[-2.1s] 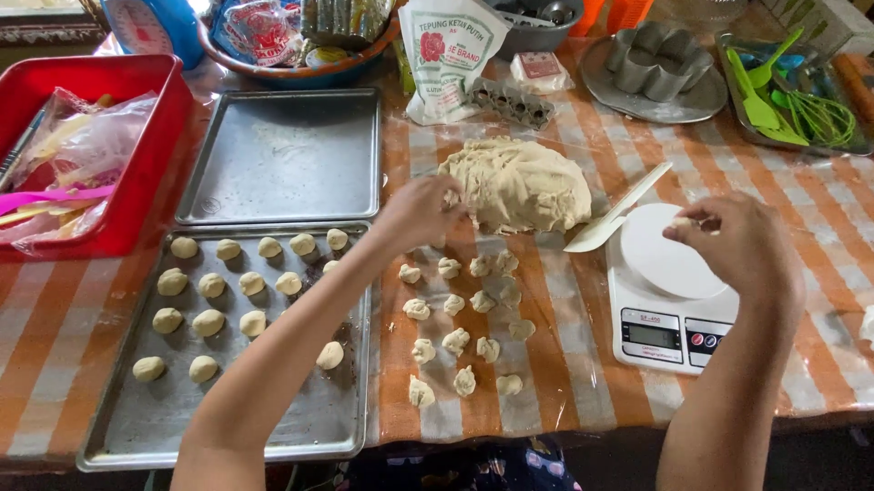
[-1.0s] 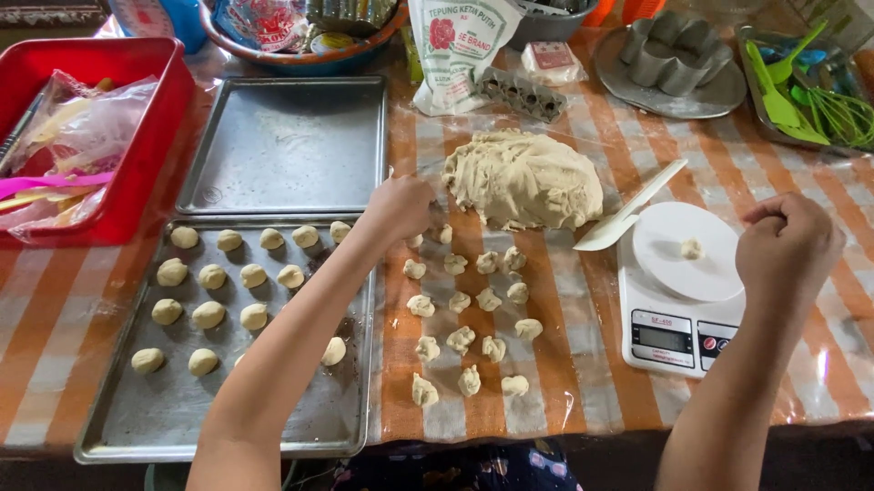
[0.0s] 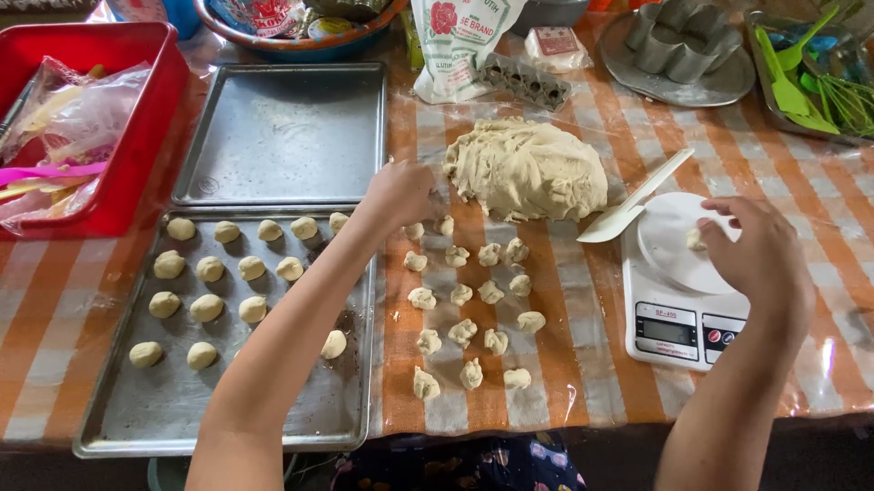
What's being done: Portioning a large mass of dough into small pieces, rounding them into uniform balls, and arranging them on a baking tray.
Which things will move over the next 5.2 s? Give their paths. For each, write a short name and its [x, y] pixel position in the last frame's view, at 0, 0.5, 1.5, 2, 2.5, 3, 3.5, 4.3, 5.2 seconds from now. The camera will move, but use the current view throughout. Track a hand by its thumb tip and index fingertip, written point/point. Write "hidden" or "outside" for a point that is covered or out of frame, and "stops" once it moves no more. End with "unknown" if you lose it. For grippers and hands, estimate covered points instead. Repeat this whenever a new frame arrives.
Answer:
white plastic spatula: [634, 200] [634, 200] [634, 201] [632, 183] [645, 86] [622, 133] [597, 106] [528, 131] [541, 122]
small dough piece: [695, 239] [588, 253] [554, 357] stops
left hand: [410, 201]/[415, 210] [420, 200]/[415, 211] [444, 216]/[420, 216] [447, 191]/[462, 193] [477, 200]/[465, 195] [487, 205]/[478, 199] [490, 215]/[483, 210] [469, 201]/[465, 202] [472, 198]/[470, 201]
right hand: [710, 223]/[706, 208] [589, 265]/[576, 237] [643, 235]/[622, 206] [642, 195]/[617, 172] [574, 167]/[626, 125] [513, 163]/[537, 164] [522, 163]/[536, 165] [511, 193]/[517, 200] [512, 192]/[527, 200]

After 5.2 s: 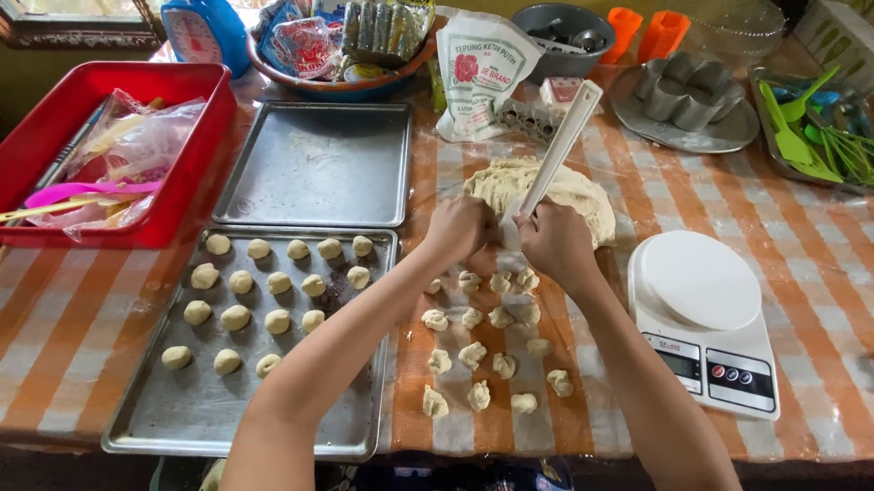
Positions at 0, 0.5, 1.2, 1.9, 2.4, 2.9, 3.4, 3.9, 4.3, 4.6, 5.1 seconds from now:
white plastic spatula: [552, 161] [561, 164] [575, 170] [666, 213] [626, 233] stops
small dough piece: hidden hidden hidden [519, 209] [550, 199] [727, 250] [708, 276] [710, 277] [710, 277] [696, 269] [602, 270]
left hand: [485, 228]/[484, 231] [473, 231]/[478, 231] [477, 232]/[478, 231] [523, 208]/[528, 209] [554, 216]/[556, 212] [442, 212]/[457, 214] [449, 229]/[459, 227] [438, 221]/[448, 229] [459, 234]/[450, 232] [449, 231]/[449, 234] [436, 224]/[444, 234]
right hand: [523, 223]/[537, 231] [514, 216]/[526, 226] [504, 211]/[514, 229] [647, 245]/[709, 166] [560, 226]/[549, 192] [735, 259]/[721, 251] [709, 279]/[709, 272] [773, 237]/[738, 233] [716, 247]/[707, 246] [682, 276]/[698, 261] [599, 276]/[594, 281]

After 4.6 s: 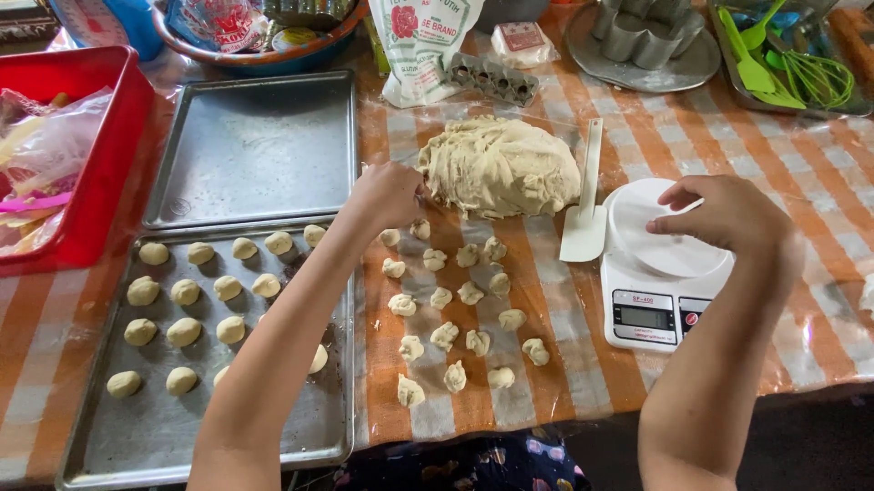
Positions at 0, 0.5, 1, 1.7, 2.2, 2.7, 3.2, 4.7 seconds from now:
white plastic spatula: [589, 191] [589, 191] [583, 192] [626, 85] [561, 124] [548, 125] [587, 118] [528, 123]
small dough piece: [664, 218] [568, 232] [549, 273] stops
left hand: [406, 208]/[406, 211] [392, 202]/[402, 211] [409, 202]/[415, 201] [473, 213]/[467, 200] [459, 215]/[463, 212] [458, 229]/[456, 225] [486, 226]/[463, 213] [457, 216]/[452, 220]
right hand: [650, 228]/[665, 209] [564, 239]/[561, 244] [582, 196]/[570, 189] [583, 137]/[599, 113] [513, 174]/[525, 146] [503, 180]/[512, 181] [517, 171]/[525, 172] [500, 198]/[512, 201]

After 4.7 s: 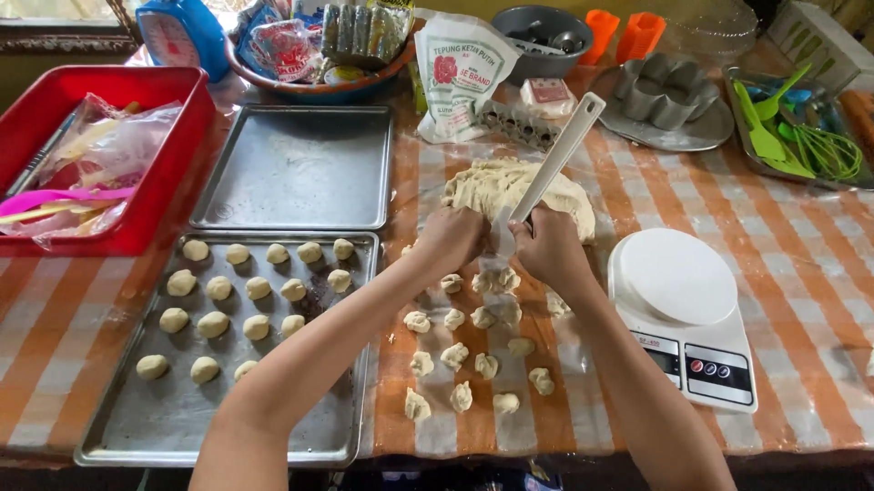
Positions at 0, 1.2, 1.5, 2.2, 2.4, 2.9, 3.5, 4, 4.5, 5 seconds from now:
white plastic spatula: [550, 166] [564, 172] [503, 173] [699, 142] [690, 144] [662, 211] [616, 224] stops
small dough piece: hidden hidden hidden [577, 327] [580, 341] [566, 341] [566, 341] [566, 341] [571, 361] [570, 351]
left hand: [475, 245]/[470, 249] [466, 245]/[464, 238] [476, 245]/[468, 236] [548, 343]/[556, 351] [550, 362]/[553, 363] [550, 301]/[586, 298] [411, 234]/[418, 246] [408, 232]/[419, 245] [402, 232]/[416, 246] [430, 297]/[448, 288]
right hand: [518, 231]/[529, 236] [509, 224]/[515, 234] [486, 226]/[496, 241] [606, 185]/[617, 174] [597, 189]/[607, 182] [664, 218]/[676, 186] [684, 220]/[663, 218] [562, 348]/[546, 319] [572, 368]/[563, 354] [565, 367]/[563, 326]

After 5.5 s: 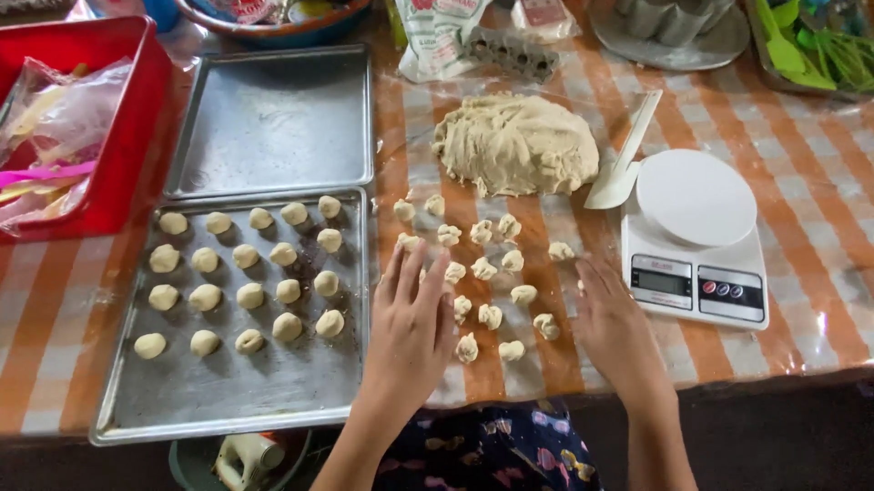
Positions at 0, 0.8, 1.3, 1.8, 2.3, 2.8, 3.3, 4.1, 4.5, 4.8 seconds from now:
small dough piece: [560, 251] [543, 266] [543, 322] stops
small dough piece: [582, 286] hidden hidden hidden hidden hidden hidden hidden [570, 250] [574, 261]
left hand: [449, 299]/[447, 254] [411, 205]/[410, 205] [421, 207]/[414, 216] [418, 208]/[414, 217] [419, 210]/[418, 216] [419, 210]/[420, 214] [421, 212]/[424, 215] [420, 211]/[416, 217] [421, 215]/[422, 217] [419, 214]/[423, 215]
right hand: [574, 299]/[578, 260] [557, 296]/[556, 254] [586, 283]/[577, 250] [571, 287]/[557, 249] [577, 288]/[563, 242] [535, 252]/[538, 200] [551, 242]/[535, 196] [552, 277]/[553, 233] [561, 260]/[565, 207] [570, 278]/[572, 228]

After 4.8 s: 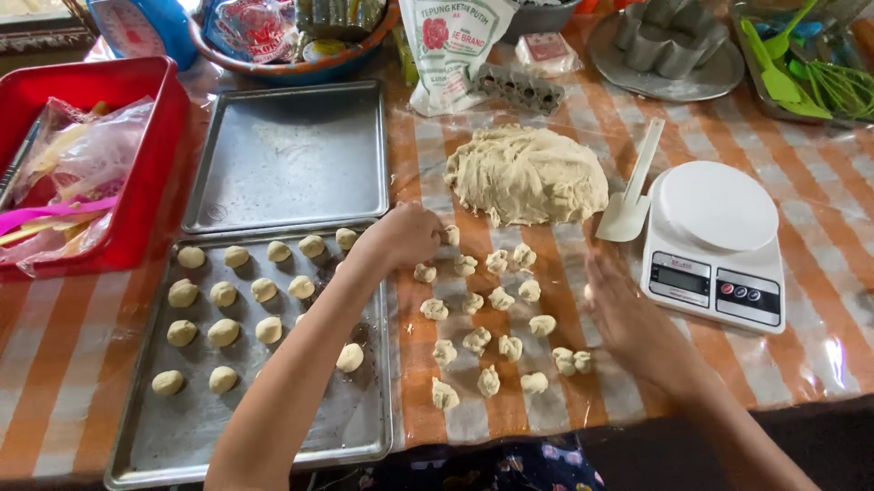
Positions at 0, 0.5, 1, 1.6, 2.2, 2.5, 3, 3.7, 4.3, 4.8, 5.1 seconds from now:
right hand: [587, 310]/[586, 260] [577, 302]/[571, 256] [563, 331]/[545, 282] [569, 288]/[552, 250] [565, 319]/[548, 272] [546, 297]/[529, 254] [560, 318]/[541, 275] [560, 284]/[549, 246] [567, 327]/[545, 282] [580, 322]/[563, 279] [550, 306]/[528, 266]

